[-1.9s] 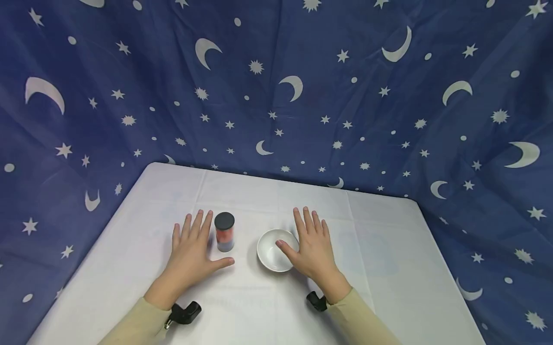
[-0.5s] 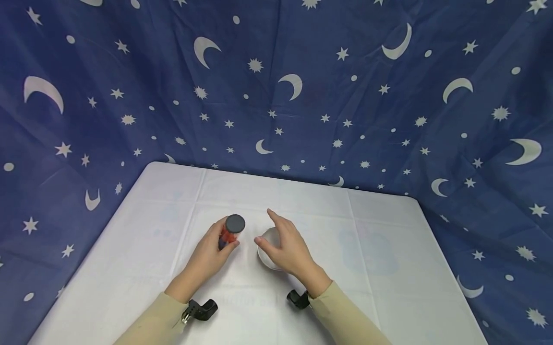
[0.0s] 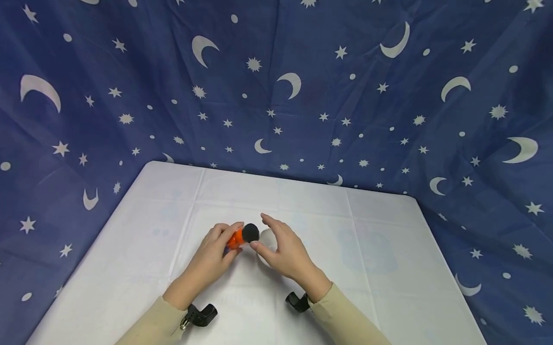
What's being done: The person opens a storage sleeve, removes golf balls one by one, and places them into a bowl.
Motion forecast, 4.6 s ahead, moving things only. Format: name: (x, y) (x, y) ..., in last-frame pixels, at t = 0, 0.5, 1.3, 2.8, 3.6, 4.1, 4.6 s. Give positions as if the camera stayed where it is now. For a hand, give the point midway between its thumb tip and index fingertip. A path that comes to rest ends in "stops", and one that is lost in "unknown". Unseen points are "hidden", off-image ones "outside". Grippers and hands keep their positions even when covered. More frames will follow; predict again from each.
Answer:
black round cap: (251, 233) (255, 238) (261, 239) stops
orange golf ball: (241, 236) (245, 238) (250, 239) stops
right hand: (257, 229) (253, 236) (258, 239) (262, 240) stops

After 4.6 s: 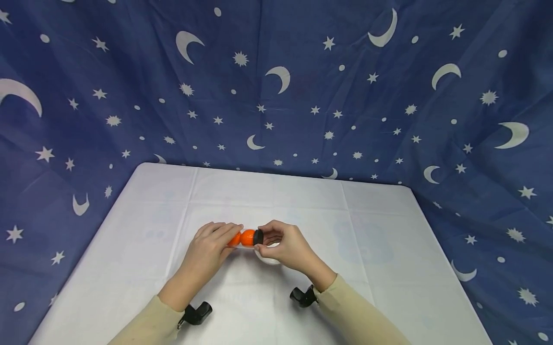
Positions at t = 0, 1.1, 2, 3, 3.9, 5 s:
clear plastic tube: (235, 238) (231, 236) (227, 237) (208, 233) stops
black round cap: (258, 237) (268, 234) (270, 238) (240, 262) (234, 284) (236, 286)
orange golf ball: (248, 238) (243, 235) (238, 235) (218, 229) (219, 231) (222, 232)
orange golf ball: (235, 239) (229, 236) (223, 237) (203, 234) stops
left hand: (238, 238) (233, 236) (229, 237) (209, 233) stops
right hand: (256, 240) (267, 235) (271, 239) (242, 263) (232, 284) (235, 283)

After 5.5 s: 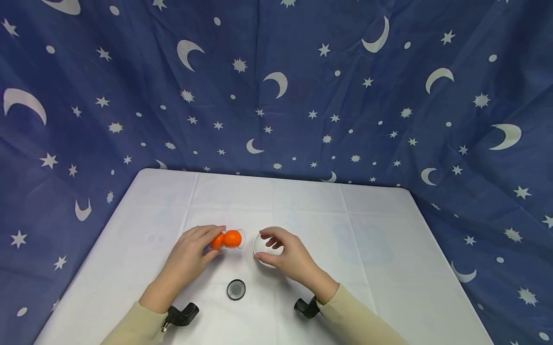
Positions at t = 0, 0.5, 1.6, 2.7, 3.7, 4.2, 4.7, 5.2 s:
clear plastic tube: (220, 241) (233, 245) (237, 241) (234, 239) (224, 235) (223, 236) stops
orange golf ball: (232, 239) (245, 245) (251, 243) (259, 241) (263, 236) (262, 241) (278, 247) (278, 247)
orange golf ball: (217, 241) (230, 246) (235, 240) (242, 240) (231, 236) stops
left hand: (223, 240) (235, 245) (239, 241) (238, 239) (226, 236) (226, 238) stops
right hand: (257, 245) (257, 246) (257, 247) (255, 245) (261, 238) (258, 243) (265, 239) (273, 238)

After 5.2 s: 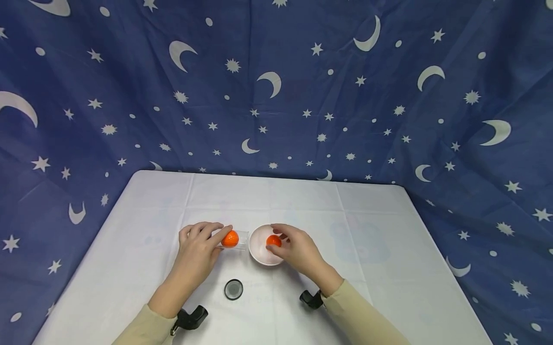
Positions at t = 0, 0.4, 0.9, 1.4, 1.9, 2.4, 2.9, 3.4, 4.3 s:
orange golf ball: (230, 239) (237, 242) (240, 244) (242, 243) (257, 246) (259, 243) (268, 235) (264, 234) (264, 249)
blue golf ball: hidden hidden hidden (226, 238) (240, 243) (237, 242) stops
left hand: (226, 239) (233, 243) (237, 244) (236, 242) (236, 242) (233, 241) stops
right hand: (269, 237) (262, 246) (256, 248) (255, 247) (253, 248) (256, 245) (265, 236) stops

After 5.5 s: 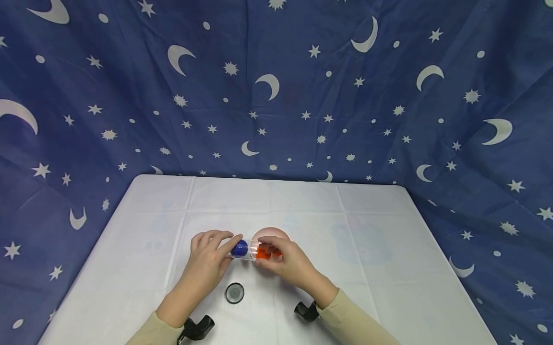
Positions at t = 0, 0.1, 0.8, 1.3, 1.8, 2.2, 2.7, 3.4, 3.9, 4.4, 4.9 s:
blue golf ball: (239, 248) (239, 248) (241, 249) (240, 249) (246, 248) (256, 248) (256, 248) (257, 246) (262, 243) (266, 236) (262, 235)
right hand: (256, 252) (256, 252) (256, 252) (256, 252) (255, 251) (255, 250) (255, 250) (256, 249) (260, 242) (263, 237) (260, 237)

